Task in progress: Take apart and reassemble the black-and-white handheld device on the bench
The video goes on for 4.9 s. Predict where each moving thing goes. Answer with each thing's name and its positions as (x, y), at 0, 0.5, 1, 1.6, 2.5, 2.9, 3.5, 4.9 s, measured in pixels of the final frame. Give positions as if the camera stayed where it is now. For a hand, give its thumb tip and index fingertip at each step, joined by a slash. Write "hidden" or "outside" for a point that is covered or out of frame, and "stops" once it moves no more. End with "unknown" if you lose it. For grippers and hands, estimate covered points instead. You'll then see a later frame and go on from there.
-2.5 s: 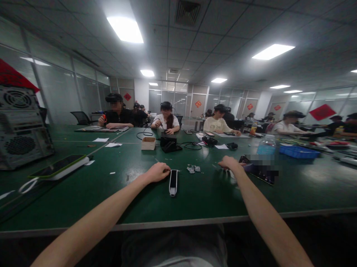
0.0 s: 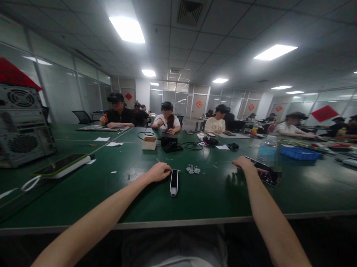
small cluster of silver metal pieces: (197, 171) (197, 171) (197, 171) (198, 169) (200, 167) (197, 168) hidden (205, 168)

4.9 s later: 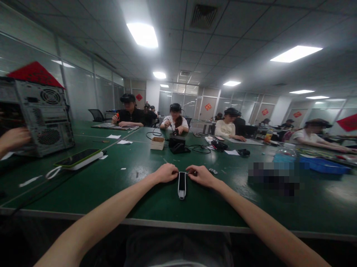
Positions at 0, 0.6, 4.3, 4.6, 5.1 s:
right hand: (190, 175)/(185, 171) (190, 175)/(185, 172) (239, 167)/(244, 172) stops

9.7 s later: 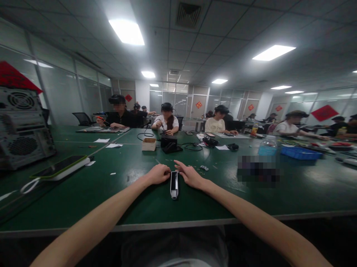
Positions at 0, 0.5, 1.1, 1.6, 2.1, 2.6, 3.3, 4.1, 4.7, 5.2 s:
right hand: (180, 173)/(174, 160) (182, 175)/(171, 166) (193, 160)/(190, 153) (227, 165)/(230, 167) unknown

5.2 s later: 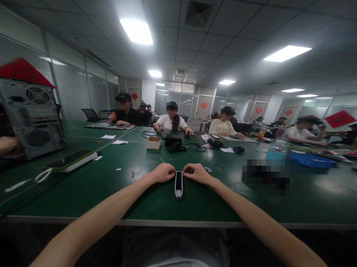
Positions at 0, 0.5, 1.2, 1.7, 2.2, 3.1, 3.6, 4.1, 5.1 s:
right hand: (184, 175)/(183, 173) (184, 175)/(184, 173) (184, 175)/(184, 174) (185, 175)/(183, 174) (185, 175)/(184, 174) (184, 175)/(183, 173) (185, 175)/(184, 173) (185, 175)/(184, 172) (212, 175)/(210, 175)

